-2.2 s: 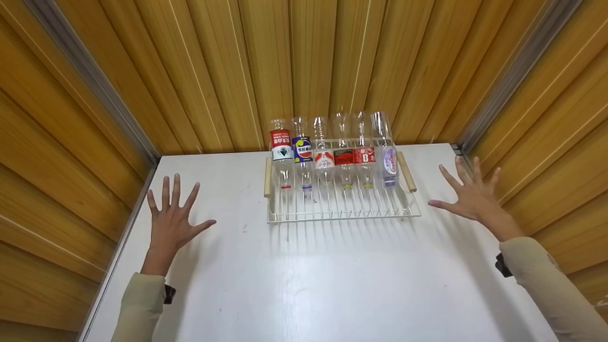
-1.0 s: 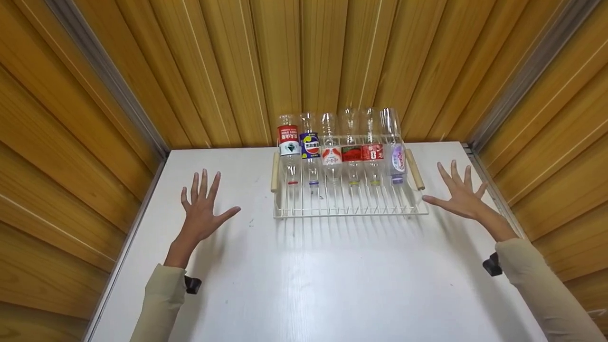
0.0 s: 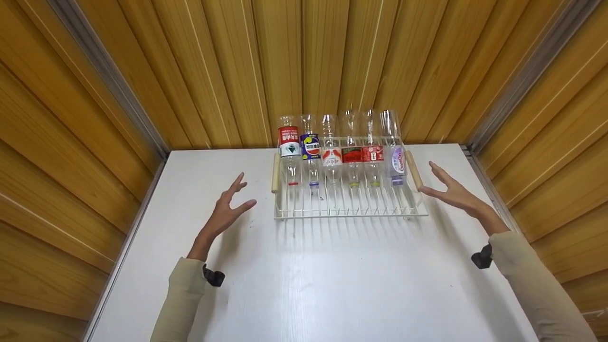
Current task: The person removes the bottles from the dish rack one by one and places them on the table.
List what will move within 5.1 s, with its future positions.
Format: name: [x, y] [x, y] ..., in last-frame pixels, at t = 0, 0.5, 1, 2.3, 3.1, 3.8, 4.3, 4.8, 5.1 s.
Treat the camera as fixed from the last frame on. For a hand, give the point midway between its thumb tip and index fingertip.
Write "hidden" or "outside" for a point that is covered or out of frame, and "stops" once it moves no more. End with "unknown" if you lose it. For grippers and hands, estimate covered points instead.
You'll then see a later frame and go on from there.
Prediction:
purple-label Ganten bottle: [393, 147] [393, 147] [393, 147] [393, 147] [392, 147] [399, 138] [404, 131] [398, 134] [383, 143]
left hand: [254, 190] [270, 192] [280, 190] stops
right hand: [432, 178] [429, 176] [426, 171] [403, 154] [400, 159] [405, 149] [408, 144] [404, 148] [396, 156]

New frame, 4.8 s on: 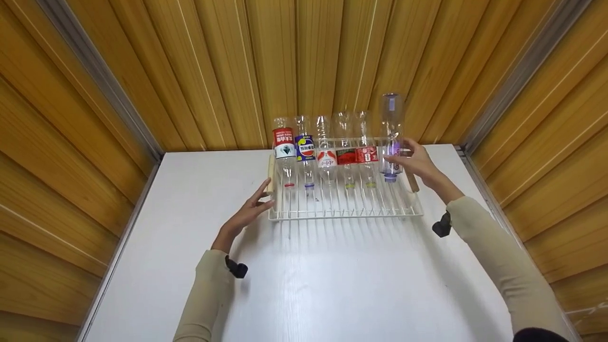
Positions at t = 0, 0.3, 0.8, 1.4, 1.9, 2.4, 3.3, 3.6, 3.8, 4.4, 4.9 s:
purple-label Ganten bottle: [391, 138] [377, 148] [359, 167] [346, 190] [342, 197] [332, 206] [327, 208] [319, 204] [312, 199] [279, 172] [250, 165]
left hand: [277, 193] [277, 193] [277, 192] [275, 191] [297, 195] [311, 212] [308, 216] [297, 212] [292, 209] [268, 198] [256, 193]
right hand: [397, 151] [389, 159] [377, 174] [366, 193] [360, 201] [350, 208] [354, 209] [373, 194] [383, 186] [414, 177] [418, 181]

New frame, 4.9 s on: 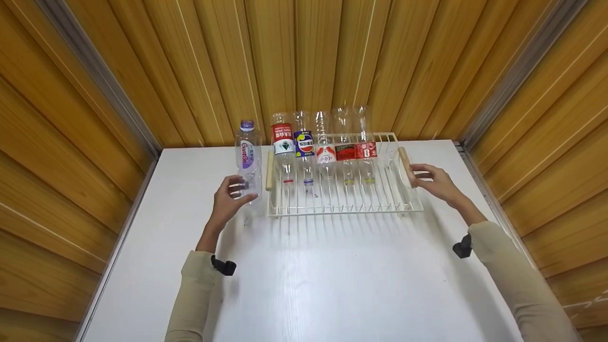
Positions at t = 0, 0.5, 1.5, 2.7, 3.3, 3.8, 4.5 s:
left hand: [255, 189] [255, 187] [262, 184] [246, 189] [274, 194] stops
right hand: [417, 176] [416, 179] [417, 180] [416, 179] [416, 179] [417, 173] [392, 154]

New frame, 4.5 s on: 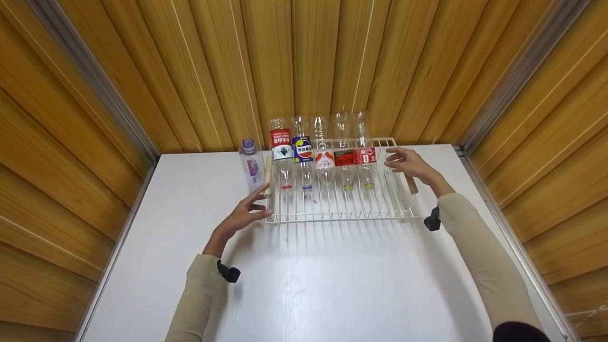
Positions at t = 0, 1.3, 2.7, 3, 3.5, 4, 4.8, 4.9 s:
red-and-white-label Coca-Cola bottle: [365, 151] [367, 152] [357, 163] [346, 170] [340, 183] [333, 193] [329, 198] [328, 198]
left hand: [276, 200] [275, 200] [277, 200] [276, 200] [273, 198] [296, 197] [313, 207] [313, 207]
right hand: [391, 160] [372, 165] [379, 172] [369, 177] [364, 187] [358, 195] [354, 198] [353, 198]

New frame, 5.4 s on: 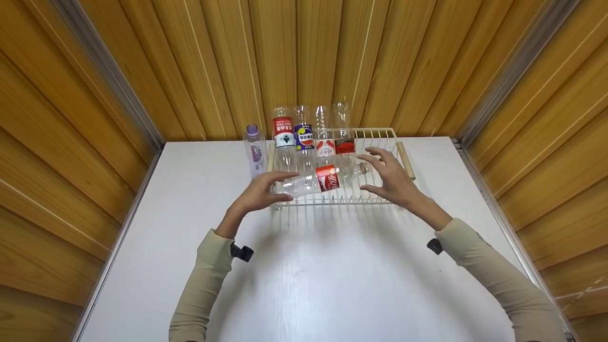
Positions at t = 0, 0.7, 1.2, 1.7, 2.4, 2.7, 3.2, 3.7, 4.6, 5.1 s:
red-and-white-label Coca-Cola bottle: [318, 180] [281, 160] [246, 138] [218, 142] [215, 156] [225, 159] [233, 162] [235, 158] stops
left hand: [301, 190] [270, 178] [242, 165] [230, 165] [234, 174] [238, 178] [243, 181] [244, 178] [234, 181] [243, 192]
right hand: [365, 176] [413, 168] [417, 171] [415, 172] stops

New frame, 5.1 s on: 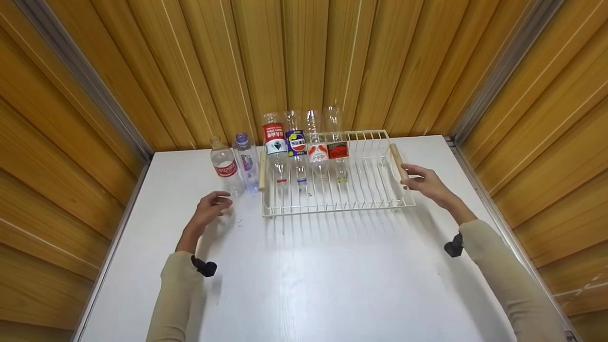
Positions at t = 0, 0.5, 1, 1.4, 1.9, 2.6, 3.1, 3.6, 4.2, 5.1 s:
clear bottle with red-and-black label: [337, 145] [337, 145] [337, 145] [337, 145] [337, 145] [337, 145] [337, 146] [339, 146] [346, 144] [353, 142]
left hand: [236, 202] [266, 195] [271, 193] stops
right hand: [407, 177] [408, 177] [407, 175] [398, 156] [363, 156] [352, 160] [349, 158] [348, 159] [357, 158] [364, 159]

